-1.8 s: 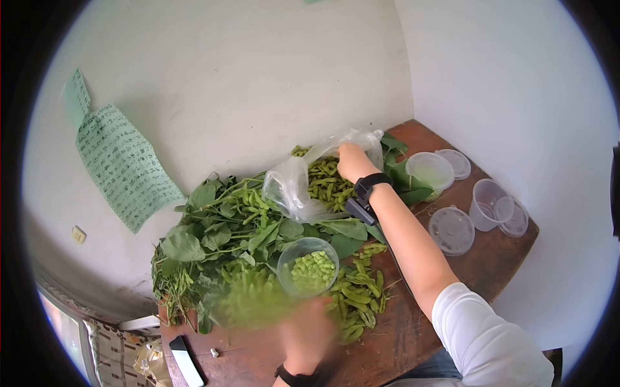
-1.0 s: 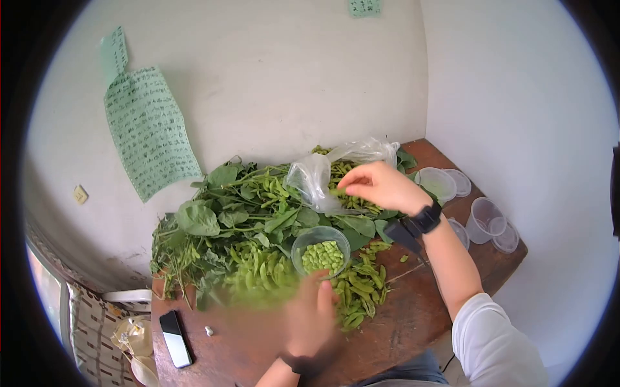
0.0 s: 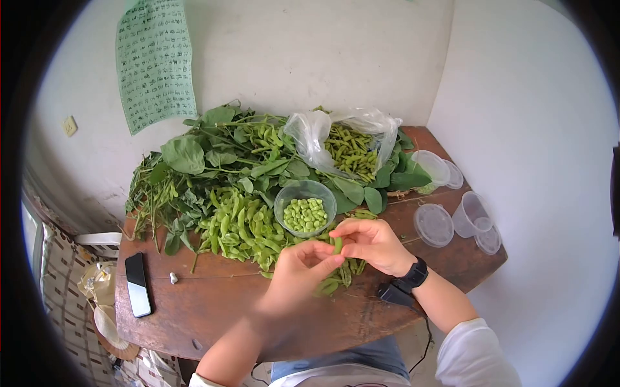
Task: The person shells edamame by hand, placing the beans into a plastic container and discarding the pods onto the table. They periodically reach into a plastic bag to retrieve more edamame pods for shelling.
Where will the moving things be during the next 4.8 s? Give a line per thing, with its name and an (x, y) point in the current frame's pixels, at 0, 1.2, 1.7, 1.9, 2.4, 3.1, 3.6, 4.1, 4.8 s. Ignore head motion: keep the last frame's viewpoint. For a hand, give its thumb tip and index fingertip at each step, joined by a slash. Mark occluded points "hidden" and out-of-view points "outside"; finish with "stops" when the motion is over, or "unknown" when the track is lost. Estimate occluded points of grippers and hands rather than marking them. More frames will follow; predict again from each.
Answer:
green edamame pod: (338, 245) (340, 255) (338, 251) (338, 246) (338, 247) (335, 248) (333, 249) (331, 247) (322, 239)
left hand: (337, 253)/(340, 254) (338, 261)/(343, 269) (341, 258)/(345, 268) (339, 255)/(344, 254) (337, 256)/(336, 243) (336, 257)/(330, 245) (331, 258)/(329, 246) (323, 250)/(323, 246) (319, 251)/(322, 244)
right hand: (344, 247)/(331, 234) (345, 260)/(329, 247) (343, 254)/(326, 231) (343, 251)/(332, 219) (343, 253)/(340, 223) (344, 256)/(336, 226) (342, 255)/(334, 225) (340, 251)/(334, 240) (344, 220)/(343, 205)

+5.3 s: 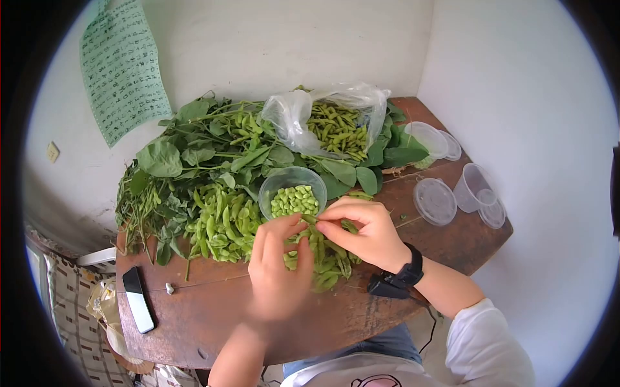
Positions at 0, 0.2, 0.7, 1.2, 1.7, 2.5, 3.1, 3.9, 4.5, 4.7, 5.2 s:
green edamame pod: (309, 220) (309, 226) (315, 238) (325, 266) (309, 232) (310, 231) (315, 235) (318, 232) hidden hidden hidden
left hand: (305, 237)/(303, 221) (308, 237)/(296, 222) (309, 244)/(307, 239) (316, 264)/(313, 261) (310, 239)/(302, 231) (300, 241)/(300, 233) (312, 241)/(310, 235) (313, 241)/(312, 227) (280, 201)/(280, 178) (273, 217)/(273, 201) (257, 235)/(263, 221)
right hand: (323, 229)/(321, 219) (324, 232)/(323, 224) (327, 235)/(322, 232) (332, 258)/(318, 260) (326, 236)/(320, 229) (323, 233)/(311, 226) (326, 240)/(322, 224) (326, 239)/(331, 237) (356, 200)/(349, 191) (378, 150)/(374, 147) (367, 117)/(371, 120)

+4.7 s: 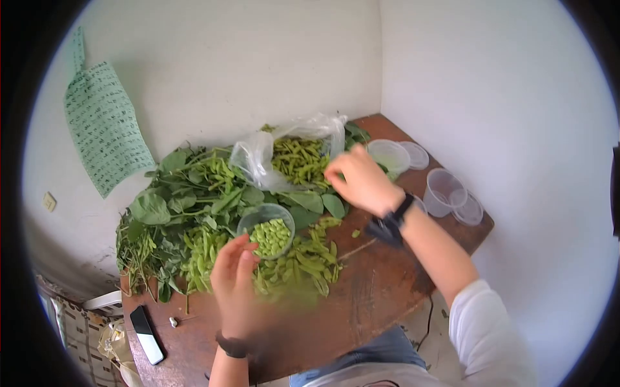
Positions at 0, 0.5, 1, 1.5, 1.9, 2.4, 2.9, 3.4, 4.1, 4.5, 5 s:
green edamame pod: hidden (323, 150) (281, 271) (285, 271) (287, 274) (292, 281) (289, 275) (288, 275) (281, 274) (281, 275) (288, 286)
left hand: (245, 251)/(245, 237) (235, 267)/(240, 255) (270, 275)/(293, 280) (283, 278)/(289, 275) (282, 280)/(294, 283) (289, 289)/(298, 294) (288, 285)/(298, 288) (286, 285)/(288, 269) (284, 282)/(279, 274) (280, 279)/(272, 273) (287, 292)/(283, 281)
right hand: (334, 177)/(331, 175) (325, 147)/(330, 148) (286, 274)/(273, 267) (290, 273)/(274, 260) (293, 277)/(278, 271) (298, 282)/(276, 275) (295, 277)/(273, 259) (294, 277)/(279, 233) (290, 278)/(272, 243) (291, 279)/(278, 271) (298, 291)/(293, 283)

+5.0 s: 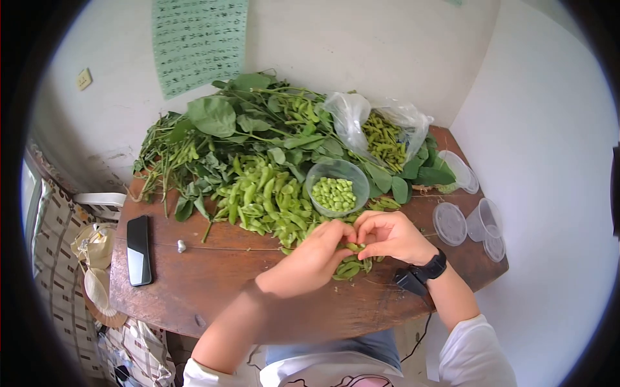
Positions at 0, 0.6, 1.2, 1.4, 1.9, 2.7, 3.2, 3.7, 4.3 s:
green edamame pod: (354, 248) (343, 218) (352, 238) (354, 248) (386, 223) hidden hidden hidden hidden
green edamame pod: hidden hidden hidden hidden hidden hidden hidden (389, 125) (358, 230)
left hand: (348, 254)/(352, 241) (341, 230)/(340, 223) (353, 249)/(350, 237) (356, 256)/(348, 247) (358, 194)/(355, 191) (298, 211)/(311, 222) (297, 208)/(316, 222) (302, 207)/(320, 215) (352, 238)/(359, 249)
right hand: (361, 257)/(360, 246) (352, 204)/(344, 183) (360, 240)/(356, 230) (361, 249)/(355, 238) (394, 215)/(386, 211) (402, 190)/(402, 185) (392, 132)/(395, 136) (395, 132)/(386, 127) (364, 234)/(348, 220)

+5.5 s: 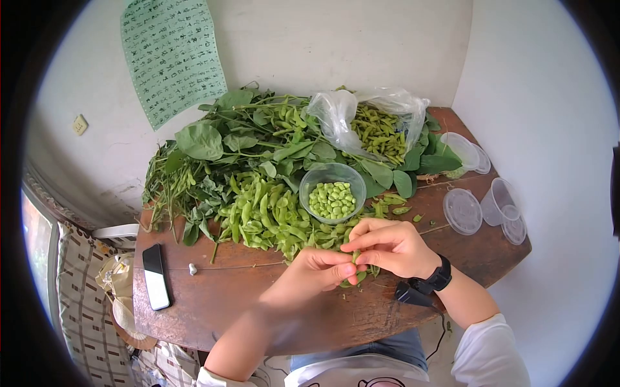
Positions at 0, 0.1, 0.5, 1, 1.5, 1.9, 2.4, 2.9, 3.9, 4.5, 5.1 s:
green edamame pod: (356, 256) (355, 258) (356, 254) (350, 244) (344, 248) (346, 249) (321, 234) (343, 236) (350, 243) (346, 238) (342, 237)
left hand: (354, 266)/(359, 270) (353, 268)/(359, 273) (351, 267)/(357, 274) (351, 256)/(348, 236) (348, 254)/(342, 244) (347, 254)/(343, 243) (312, 232)/(321, 224) (340, 242)/(342, 228) (344, 252)/(344, 236) (330, 242)/(339, 232) (326, 238)/(337, 232)
right hand: (360, 263)/(344, 247) (359, 262)/(345, 248) (359, 262)/(342, 240) (355, 250)/(349, 206) (352, 254)/(356, 246) (355, 256)/(365, 252) (363, 247)/(359, 238) (358, 245)/(364, 236) (359, 247)/(362, 241) (358, 254)/(350, 239) (351, 260)/(334, 248)

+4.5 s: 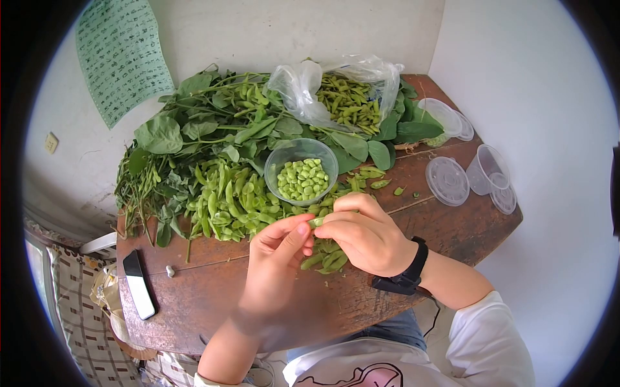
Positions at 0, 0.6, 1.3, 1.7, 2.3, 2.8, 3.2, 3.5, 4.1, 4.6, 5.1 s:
green edamame pod: (317, 223) (313, 222) hidden hidden (313, 211) (318, 213) (309, 211) (304, 214) (309, 213) (314, 216) hidden
left hand: (300, 229)/(310, 216) (296, 225)/(307, 216) (302, 230)/(305, 222) (306, 235)/(304, 225) (304, 224)/(304, 211) (309, 228)/(312, 214) (298, 220)/(299, 207) (298, 222)/(288, 206) (302, 227)/(298, 211) (311, 232)/(309, 211) (292, 203)/(280, 171)
right hand: (332, 240)/(319, 225) (326, 248)/(303, 237) (330, 231)/(330, 215) (329, 226)/(326, 210) (326, 221)/(325, 206) (324, 226)/(322, 211) (336, 193)/(334, 180) (318, 218)/(312, 199) (317, 225)/(318, 216) (323, 226)/(323, 214) (364, 184)/(359, 172)

